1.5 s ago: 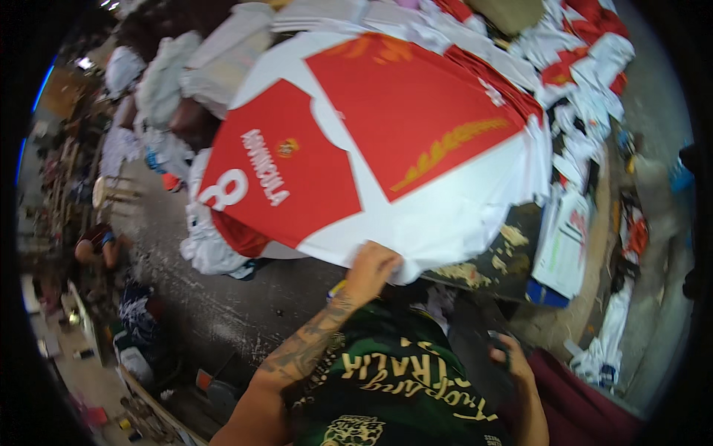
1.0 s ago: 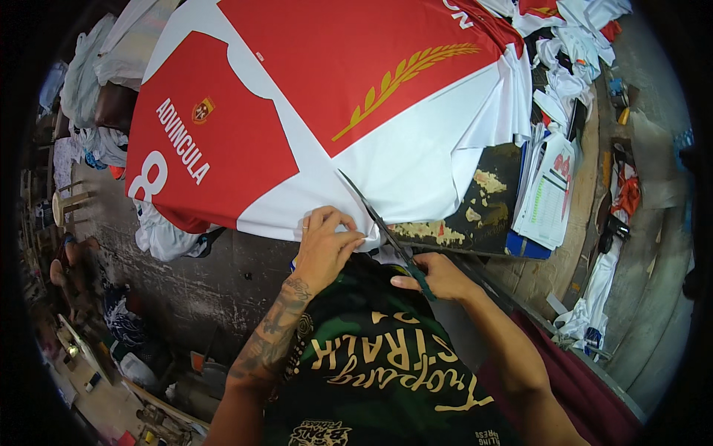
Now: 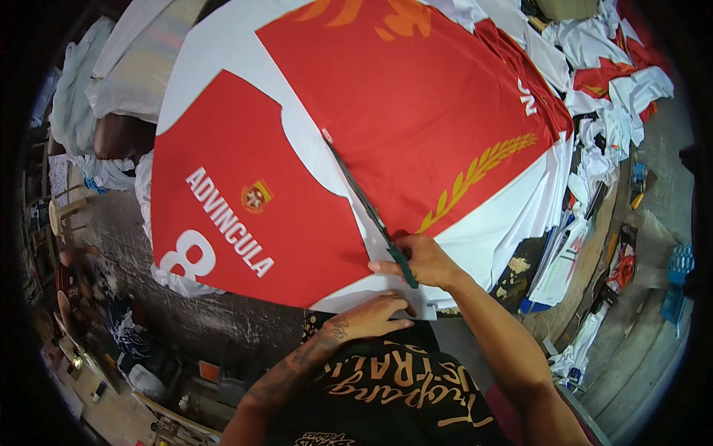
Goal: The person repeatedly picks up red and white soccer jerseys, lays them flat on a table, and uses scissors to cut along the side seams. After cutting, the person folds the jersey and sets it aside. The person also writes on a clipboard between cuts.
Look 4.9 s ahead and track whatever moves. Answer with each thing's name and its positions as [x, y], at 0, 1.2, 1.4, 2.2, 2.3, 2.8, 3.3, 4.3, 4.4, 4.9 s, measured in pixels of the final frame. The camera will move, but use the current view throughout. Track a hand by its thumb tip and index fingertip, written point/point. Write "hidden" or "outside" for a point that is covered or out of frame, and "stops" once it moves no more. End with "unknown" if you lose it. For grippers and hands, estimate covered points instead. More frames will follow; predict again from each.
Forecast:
green-handled scissors: [373, 214] [289, 79] [271, 55] [556, 260] [555, 256] [556, 264] stops
red and white jersey panel, ADVINCULA 8: [245, 212] [261, 228] [250, 195] [250, 195] [250, 195] [280, 204] [217, 278] [354, 216] [353, 212] [371, 170]
red and white jersey front panel: [429, 117] [429, 117] [429, 117] [439, 121] [454, 140] [471, 177] [598, 111] stops
left hand: [408, 324]/[410, 315] [414, 312]/[419, 318] [307, 182]/[297, 177] [424, 184]/[416, 155] [428, 254]/[437, 241] [391, 290]/[367, 267] [121, 381]/[97, 316] [240, 129]/[216, 106] [233, 108]/[209, 83] [259, 19]/outside
right hand: [375, 271]/[402, 270] [286, 123]/[329, 148] [264, 84]/[309, 109] [532, 276]/[540, 278] [533, 276]/[542, 276] [523, 230]/[546, 204] [351, 367]/[346, 346] [481, 208]/[503, 184] [485, 188]/[508, 163] [525, 105]/[543, 81]

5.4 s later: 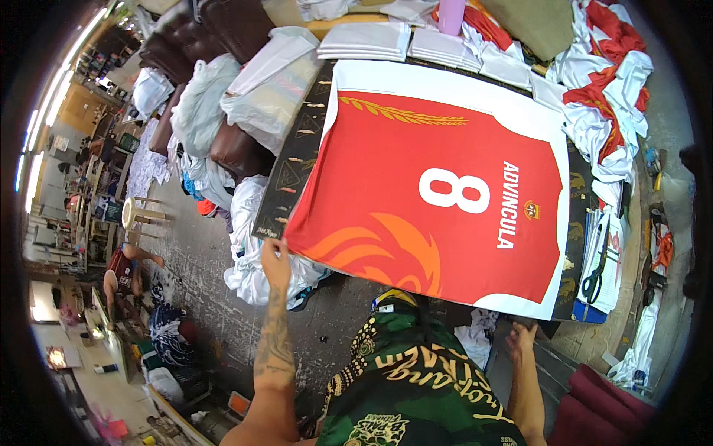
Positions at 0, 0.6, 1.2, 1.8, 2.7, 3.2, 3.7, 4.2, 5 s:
red and white jersey panel, ADVINCULA 8: [429, 190] [438, 200] [434, 210] [426, 255] [432, 218] [431, 210] [439, 192] [437, 197] [433, 191]
left hand: [288, 243]/[281, 248] [325, 288]/[339, 281] [367, 278]/[380, 274] [252, 314]/[222, 300] [325, 119]/[311, 117] [331, 116]/[313, 105] [466, 166]/[466, 143] [386, 223]/[365, 201] [332, 120]/[324, 115]
right hand: [517, 323]/[524, 320] [524, 358]/[530, 351] [544, 360]/[558, 341] [601, 350]/[603, 339] [559, 151]/[561, 161] [548, 141]/[552, 143] [539, 275]/[546, 277] [564, 275]/[567, 280] [547, 195]/[550, 180]

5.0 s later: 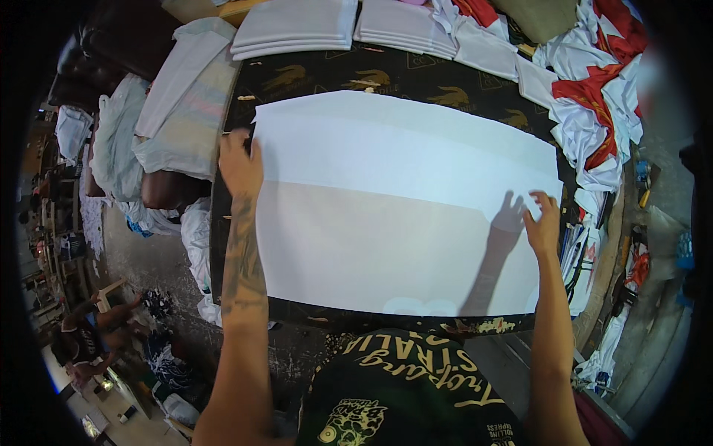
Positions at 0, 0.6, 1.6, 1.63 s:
red and white jersey panel, ADVINCULA 8: [396, 206] [390, 211] [508, 235] [513, 255]
left hand: [263, 145]/[253, 139] [255, 270]/[235, 269] [486, 266]/[486, 252] [493, 270]/[493, 259]
right hand: [526, 213]/[532, 196] [497, 288]/[510, 270] [504, 279]/[526, 256] [511, 271]/[527, 250]

